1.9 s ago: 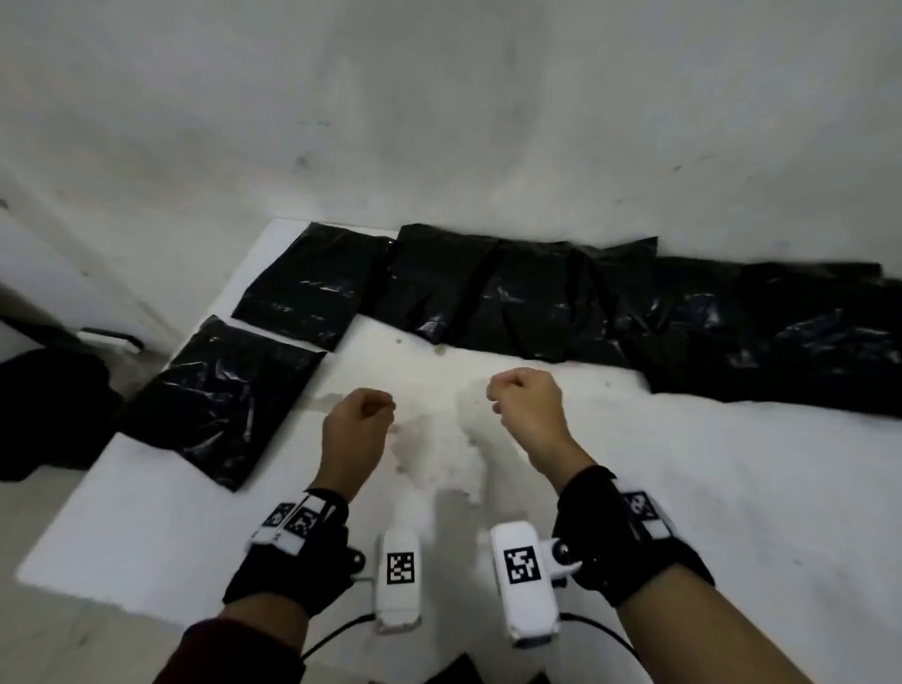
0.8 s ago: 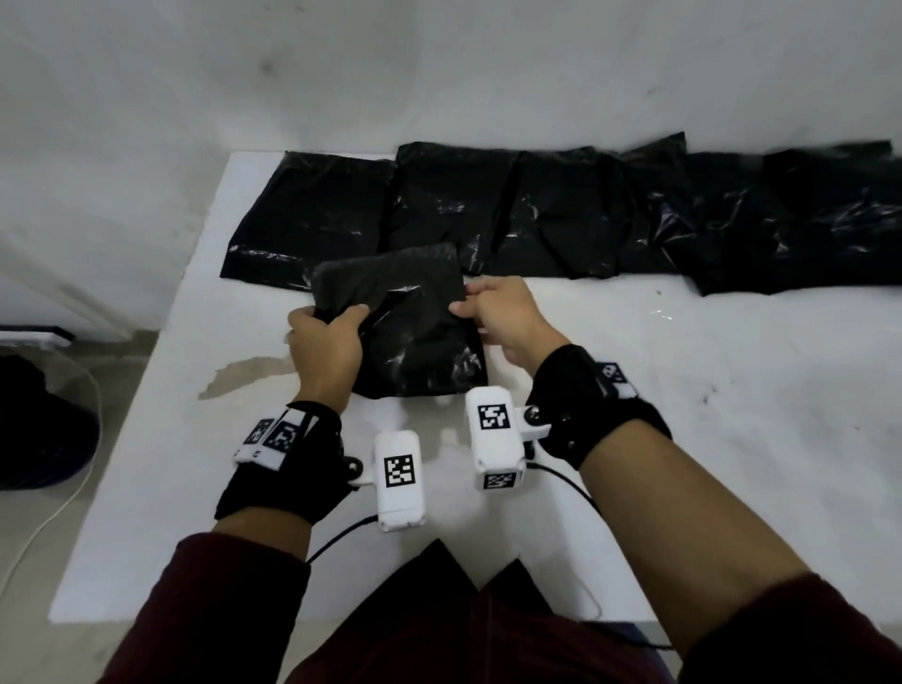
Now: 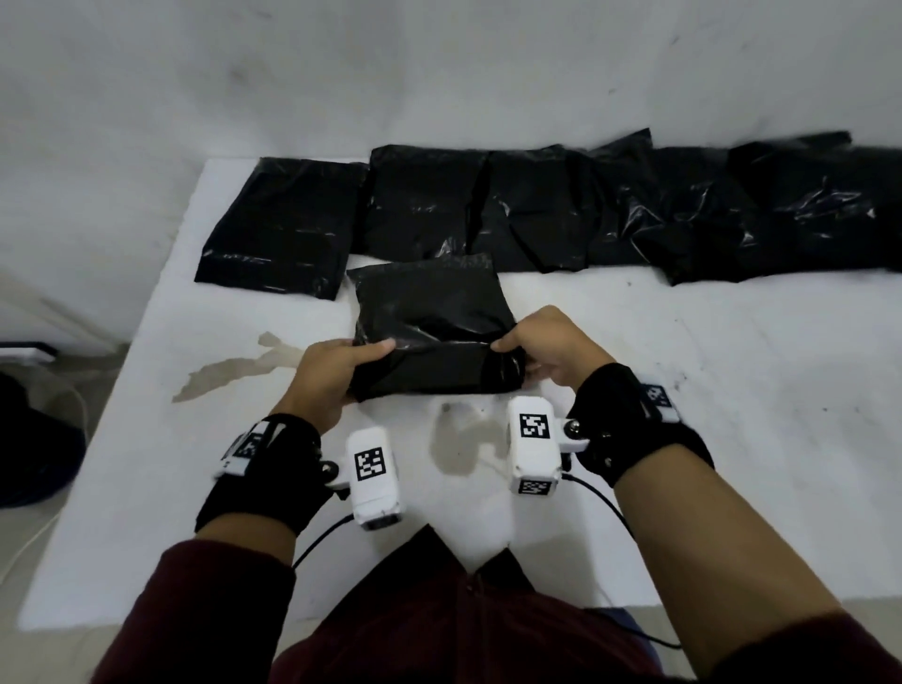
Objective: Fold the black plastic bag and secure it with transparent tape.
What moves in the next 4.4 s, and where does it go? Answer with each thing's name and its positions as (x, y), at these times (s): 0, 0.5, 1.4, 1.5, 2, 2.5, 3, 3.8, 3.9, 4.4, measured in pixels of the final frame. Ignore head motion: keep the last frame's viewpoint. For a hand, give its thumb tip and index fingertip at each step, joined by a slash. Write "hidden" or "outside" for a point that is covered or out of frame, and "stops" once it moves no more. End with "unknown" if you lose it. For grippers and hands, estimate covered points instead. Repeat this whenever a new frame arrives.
black plastic bag: (434, 327) (456, 268) (460, 342) (461, 341) (460, 341) (463, 341) (465, 344) (468, 341) stops
left hand: (392, 345)/(387, 349) (380, 272)/(389, 255) (425, 359)/(403, 303) (446, 375)/(423, 313) (448, 407)/(420, 336) (426, 389)/(408, 335) (395, 367)/(386, 388) (412, 415)/(418, 391) (390, 418)/(403, 393) (396, 423)/(405, 397)
right hand: (493, 352)/(503, 344) (525, 262)/(535, 236) (508, 355)/(530, 310) (489, 372)/(517, 320) (486, 390)/(515, 325) (497, 387)/(536, 332) (553, 374)/(557, 356) (543, 412)/(528, 385) (552, 418)/(532, 385) (557, 400)/(545, 396)

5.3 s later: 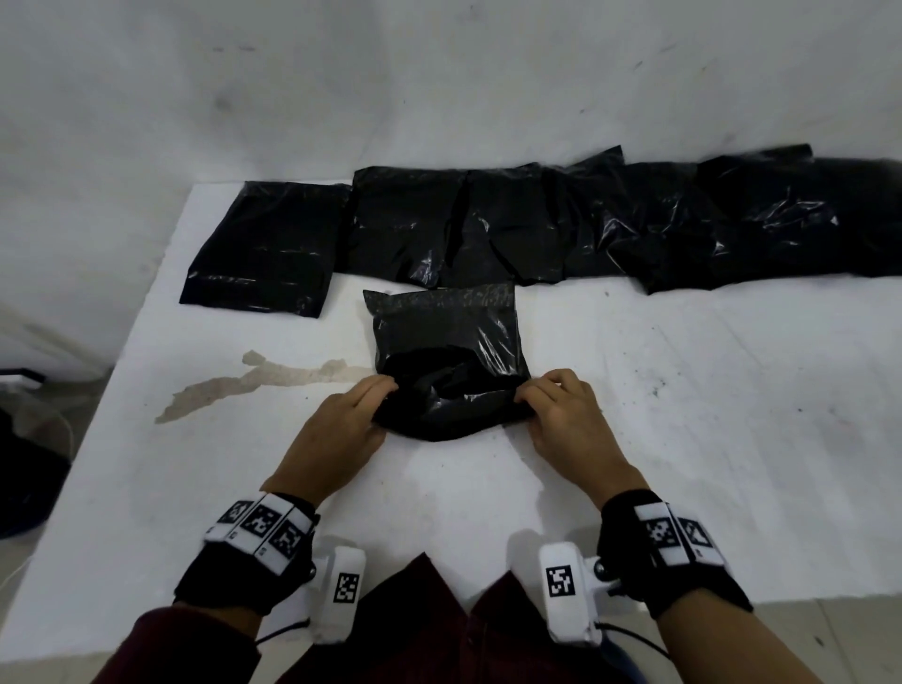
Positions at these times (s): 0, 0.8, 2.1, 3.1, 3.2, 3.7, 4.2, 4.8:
black plastic bag: (448, 362) (448, 353) (441, 340) (434, 350) (435, 350) (435, 351) (436, 352) (436, 344)
left hand: (377, 427)/(390, 393) (371, 374)/(380, 387) (360, 344)/(374, 362) (354, 362)/(366, 386) (356, 363)/(366, 387) (338, 361)/(343, 365) (445, 370)/(435, 336) (439, 368)/(437, 329)
right hand: (539, 425)/(522, 406) (532, 367)/(531, 368) (526, 330)/(522, 343) (510, 336)/(510, 352) (511, 336)/(511, 351) (509, 341)/(513, 363) (512, 337)/(515, 358) (437, 364)/(442, 320)

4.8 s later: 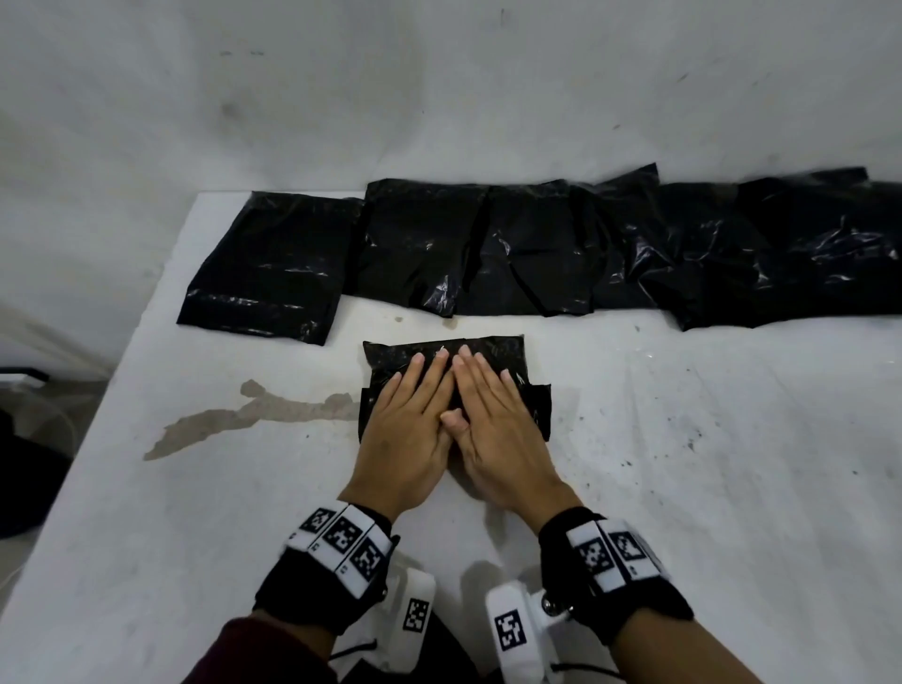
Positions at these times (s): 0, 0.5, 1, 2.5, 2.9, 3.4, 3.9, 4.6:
black plastic bag: (451, 384) (451, 388) (477, 397) (489, 400) stops
left hand: (453, 411)/(452, 365) (438, 406)/(426, 353) (450, 402)/(439, 362) (451, 408)/(434, 361) stops
right hand: (452, 411)/(458, 356) (468, 402)/(493, 344) (500, 411)/(537, 359) (621, 354)/(605, 358) (662, 370)/(624, 350) (646, 348)/(628, 341) (630, 353)/(625, 353) (650, 360)/(633, 356)

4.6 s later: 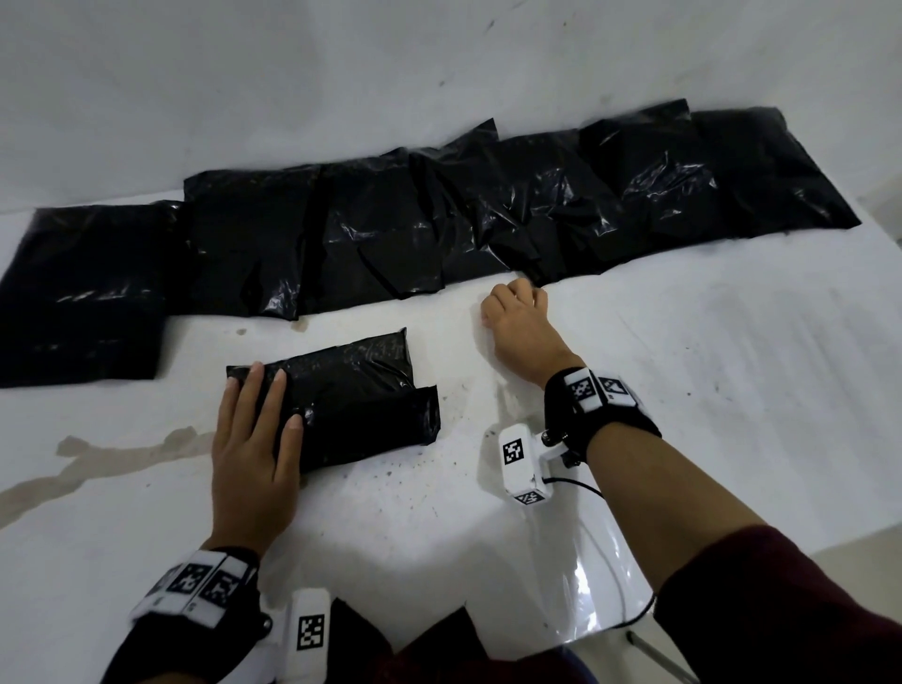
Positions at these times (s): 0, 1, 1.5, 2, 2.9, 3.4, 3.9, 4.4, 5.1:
transparent tape strip: (561, 529) (559, 506) (547, 439) (563, 431) (593, 363) (584, 359) (687, 429) outside hidden
left hand: (293, 421)/(275, 378) (294, 420)/(276, 377) (295, 425)/(278, 376) (296, 415)/(277, 373) (290, 398)/(275, 368) (289, 397)/(276, 369) (294, 394)/(278, 366) (291, 396)/(278, 366) (473, 426)/(467, 304)
right hand: (508, 324)/(496, 321) (517, 332)/(496, 337) (541, 343)/(517, 347) (582, 349)/(552, 355) (608, 266)/(581, 285) (603, 268)/(572, 282) (737, 315)/(715, 323) outside outside

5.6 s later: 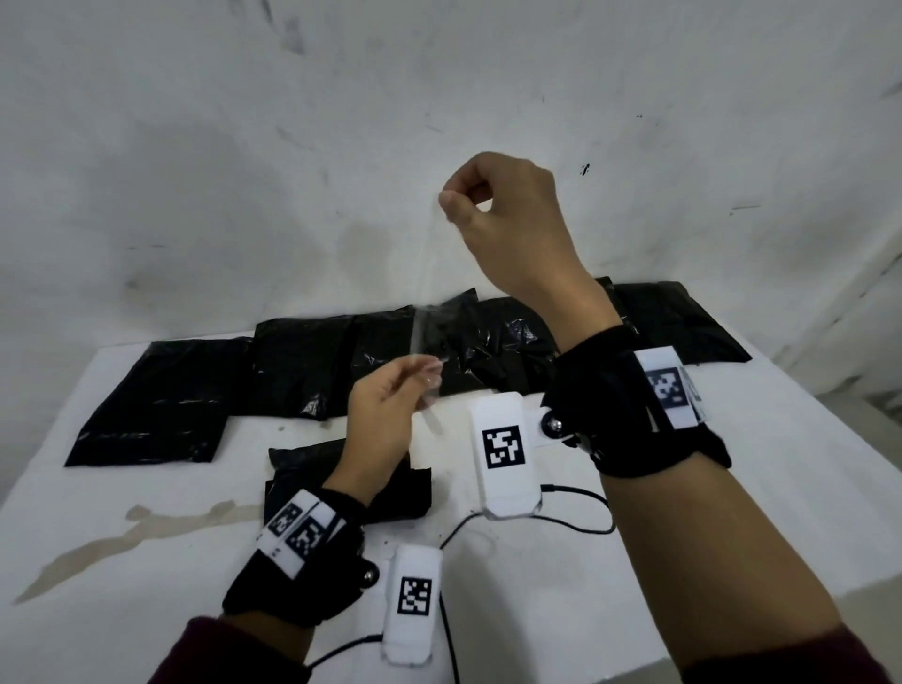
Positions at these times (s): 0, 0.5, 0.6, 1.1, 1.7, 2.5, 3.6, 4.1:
transparent tape strip: (434, 303) (444, 298) (445, 291) (455, 295) (467, 315) (468, 277) (388, 311) (343, 445)
left hand: (427, 371)/(438, 361) (395, 392)/(404, 396) (386, 388)/(393, 398) (367, 395)/(370, 419) (389, 390)/(405, 430) (451, 543)/(445, 552) (317, 398)/(331, 408) (240, 504)/(226, 504)
right hand: (450, 192)/(446, 205) (503, 168)/(497, 177) (515, 174)/(508, 182) (550, 188)/(545, 194) (577, 206)/(570, 212) (585, 112)/(571, 123) (462, 191)/(459, 199) (468, 387)/(457, 397)

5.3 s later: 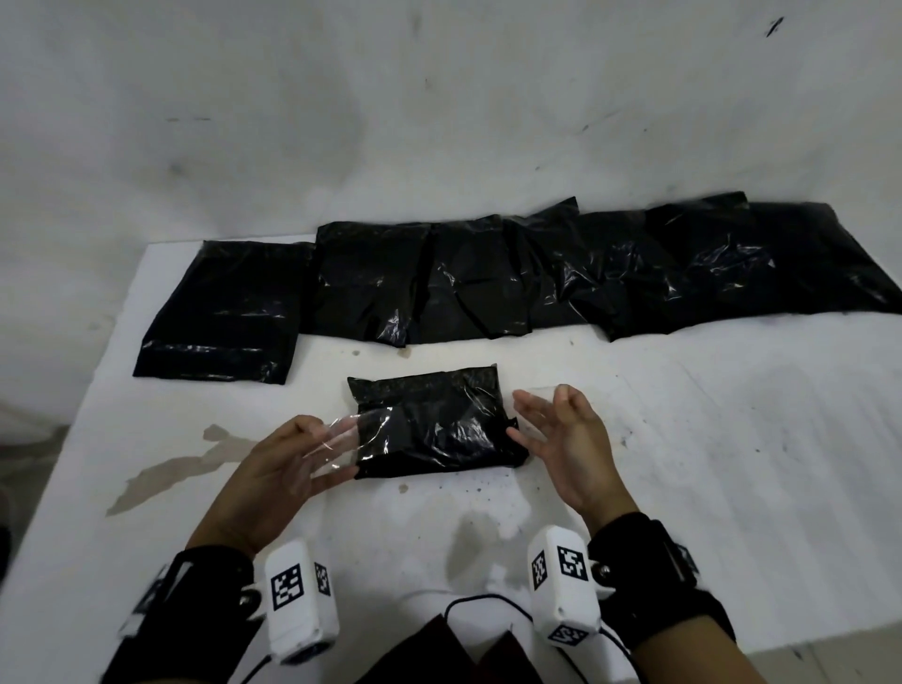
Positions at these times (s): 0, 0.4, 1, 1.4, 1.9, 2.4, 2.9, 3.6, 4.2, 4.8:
black plastic bag: (434, 423) (436, 426) (437, 421) (437, 421) (436, 423) (432, 427) (445, 440) (445, 440) (442, 437) (425, 418)
transparent tape strip: (423, 423) (434, 430) (435, 430) (439, 425) (438, 416) (434, 419) (433, 422) (457, 339) (424, 391) (318, 367)
left hand: (334, 430)/(321, 446) (351, 449)/(340, 458) (317, 455)/(296, 462) (321, 456)/(310, 460) (318, 427)/(307, 441) (314, 425)/(302, 445) (313, 438)/(299, 443) (462, 394)/(447, 394) (397, 385)/(399, 396) (266, 334)/(279, 340)
right hand: (558, 387)/(547, 398) (553, 391)/(544, 404) (582, 382)/(568, 391) (576, 377)/(560, 390) (569, 378)/(555, 381) (562, 387)/(551, 394) (569, 385)/(554, 391) (515, 364)/(508, 357) (432, 426)/(447, 421) (432, 426)/(449, 422)

